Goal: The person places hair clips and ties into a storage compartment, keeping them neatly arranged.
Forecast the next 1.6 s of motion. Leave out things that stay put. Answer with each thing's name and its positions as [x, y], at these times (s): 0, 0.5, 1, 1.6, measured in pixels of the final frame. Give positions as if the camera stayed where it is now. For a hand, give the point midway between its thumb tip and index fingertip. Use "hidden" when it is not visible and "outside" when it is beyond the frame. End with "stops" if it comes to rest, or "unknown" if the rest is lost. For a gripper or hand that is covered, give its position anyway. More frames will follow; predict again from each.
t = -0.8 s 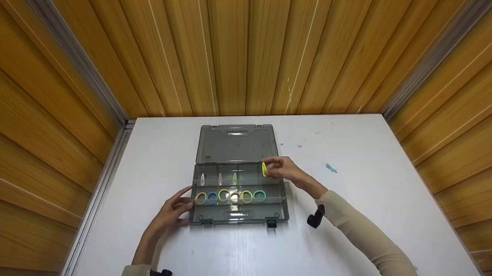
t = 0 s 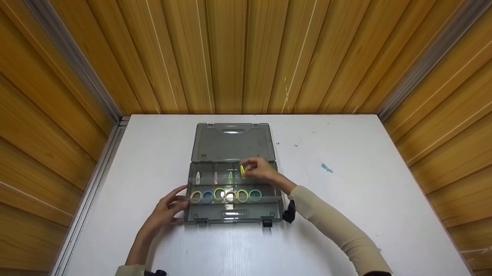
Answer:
right hand: [246, 173] [249, 175] [251, 176] [261, 168]

